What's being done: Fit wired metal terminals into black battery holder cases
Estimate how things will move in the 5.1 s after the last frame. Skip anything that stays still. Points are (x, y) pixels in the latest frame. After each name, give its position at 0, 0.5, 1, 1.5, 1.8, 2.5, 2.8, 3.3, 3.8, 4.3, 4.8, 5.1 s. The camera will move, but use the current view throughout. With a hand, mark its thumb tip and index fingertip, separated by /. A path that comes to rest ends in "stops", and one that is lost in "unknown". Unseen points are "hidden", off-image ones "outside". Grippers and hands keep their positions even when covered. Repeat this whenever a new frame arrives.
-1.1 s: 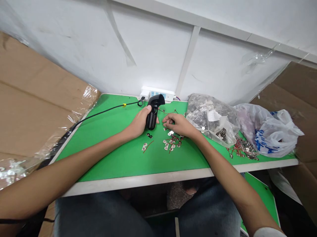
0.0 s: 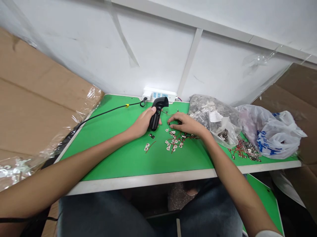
black battery holder case: (157, 113) (156, 111) (155, 110) (154, 112) (154, 113) (159, 116) stops
wired metal terminal: (169, 125) (170, 125) (170, 113) (167, 116) (165, 117) (163, 119) (163, 119) (164, 120) (164, 120) (165, 120) (163, 118) (163, 121)
left hand: (156, 106)/(162, 113) (154, 104)/(161, 112) (152, 103)/(160, 113) (152, 106)/(160, 112) (152, 107)/(160, 112) (161, 114)/(163, 115) (162, 114)/(164, 115) (164, 116)/(165, 115) (163, 114)/(165, 113) (164, 116)/(165, 115) (162, 114)/(166, 112) (160, 115)/(165, 111)
right hand: (171, 126)/(168, 125) (171, 126)/(172, 124) (174, 112)/(175, 111) (165, 118)/(166, 119) (165, 119)/(163, 119) (165, 120)/(162, 120) (165, 121)/(162, 120) (165, 121)/(163, 123) (166, 122)/(164, 122) (166, 122)/(163, 123) (164, 119)/(164, 120) (162, 121)/(164, 126)

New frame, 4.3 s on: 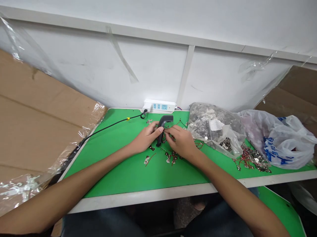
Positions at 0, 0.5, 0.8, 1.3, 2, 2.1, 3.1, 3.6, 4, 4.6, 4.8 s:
black battery holder case: (162, 129) (161, 128) (160, 129) (161, 130) (162, 131) (162, 131) (161, 130) (163, 129) (168, 128) (169, 133) (167, 134)
left hand: (163, 128)/(165, 126) (161, 126)/(165, 123) (159, 128)/(165, 123) (152, 138)/(164, 124) (152, 135)/(164, 125) (152, 134)/(163, 125) (155, 130)/(161, 117) (152, 127)/(165, 121) (159, 135)/(165, 119) (166, 146)/(167, 123) (166, 149)/(167, 124)
right hand: (166, 133)/(164, 134) (163, 132)/(164, 131) (161, 134)/(164, 138) (158, 141)/(164, 145) (157, 140)/(163, 144) (157, 140)/(163, 144) (160, 135)/(164, 140) (167, 131)/(167, 137) (172, 126)/(171, 132) (169, 131)/(167, 135) (169, 132)/(167, 138)

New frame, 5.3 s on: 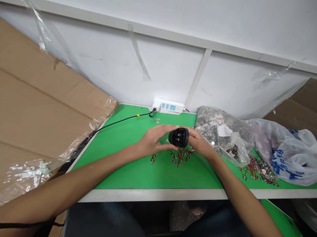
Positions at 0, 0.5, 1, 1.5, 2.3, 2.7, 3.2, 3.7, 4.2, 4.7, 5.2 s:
black battery holder case: (179, 138) (180, 140) (177, 135) (173, 130) (176, 133) (175, 133) (176, 131) (176, 132) (176, 133) stops
left hand: (176, 151)/(181, 128) (177, 154)/(182, 131) (177, 147)/(177, 126) (176, 141)/(169, 122) (178, 144)/(175, 126) (177, 144)/(175, 126) (176, 141)/(174, 124) (175, 140)/(173, 124) (176, 142)/(174, 127) (175, 142)/(175, 128) (175, 144)/(177, 128)
right hand: (180, 135)/(178, 142) (181, 137)/(181, 144) (179, 131)/(180, 137) (179, 129)/(177, 129) (178, 130)/(178, 130) (176, 130)/(176, 131) (178, 128)/(177, 130) (178, 128)/(176, 129) (176, 130)/(176, 131) (175, 132)/(176, 132) (178, 131)/(177, 133)

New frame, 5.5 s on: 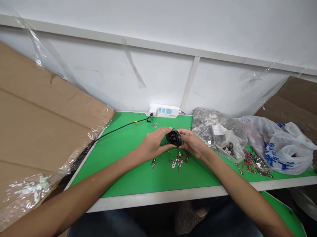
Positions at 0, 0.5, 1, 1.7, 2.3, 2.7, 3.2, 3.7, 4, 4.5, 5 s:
black battery holder case: (174, 138) (171, 136) (172, 138) (170, 135) (170, 133) (171, 133) (169, 134) (167, 129) (168, 133) (167, 137) (171, 144)
left hand: (174, 147)/(173, 131) (171, 145)/(173, 128) (172, 146)/(173, 130) (171, 142)/(172, 126) (172, 140)/(172, 125) (173, 141)/(173, 125) (171, 141)/(172, 125) (169, 136)/(166, 122) (171, 139)/(170, 124) (170, 143)/(177, 128) (168, 143)/(179, 130)
right hand: (175, 134)/(174, 136) (175, 131)/(175, 134) (175, 129)/(176, 134) (180, 131)/(179, 125) (177, 138)/(170, 129) (180, 133)/(170, 130) (177, 133)/(170, 130) (174, 133)/(172, 129) (173, 133)/(171, 134) (170, 140)/(167, 141) (173, 140)/(163, 136)

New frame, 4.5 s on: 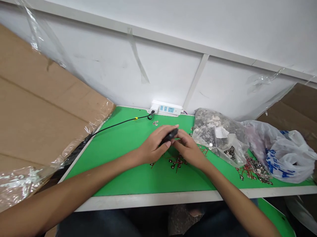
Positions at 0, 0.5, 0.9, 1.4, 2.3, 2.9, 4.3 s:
black battery holder case: (169, 137) (173, 144) (175, 145) (171, 140) (174, 141) (172, 141) (176, 137)
left hand: (171, 143)/(180, 128) (169, 142)/(183, 131) (167, 142)/(183, 133) (169, 145)/(178, 126) (169, 145)/(179, 129) (167, 143)/(178, 128) (167, 137)/(179, 131)
right hand: (172, 140)/(169, 141) (175, 141)/(165, 136) (175, 140)/(166, 136) (179, 141)/(177, 134) (178, 146)/(175, 134) (172, 145)/(171, 135) (177, 141)/(177, 135)

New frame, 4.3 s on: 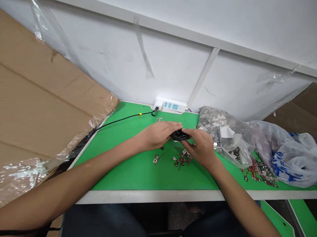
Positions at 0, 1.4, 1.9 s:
black battery holder case: (180, 135) (184, 141) (183, 138)
left hand: (171, 134)/(184, 128) (179, 158)/(188, 133) (180, 146)/(189, 136)
right hand: (181, 138)/(181, 133) (197, 143)/(191, 128) (179, 144)/(184, 128)

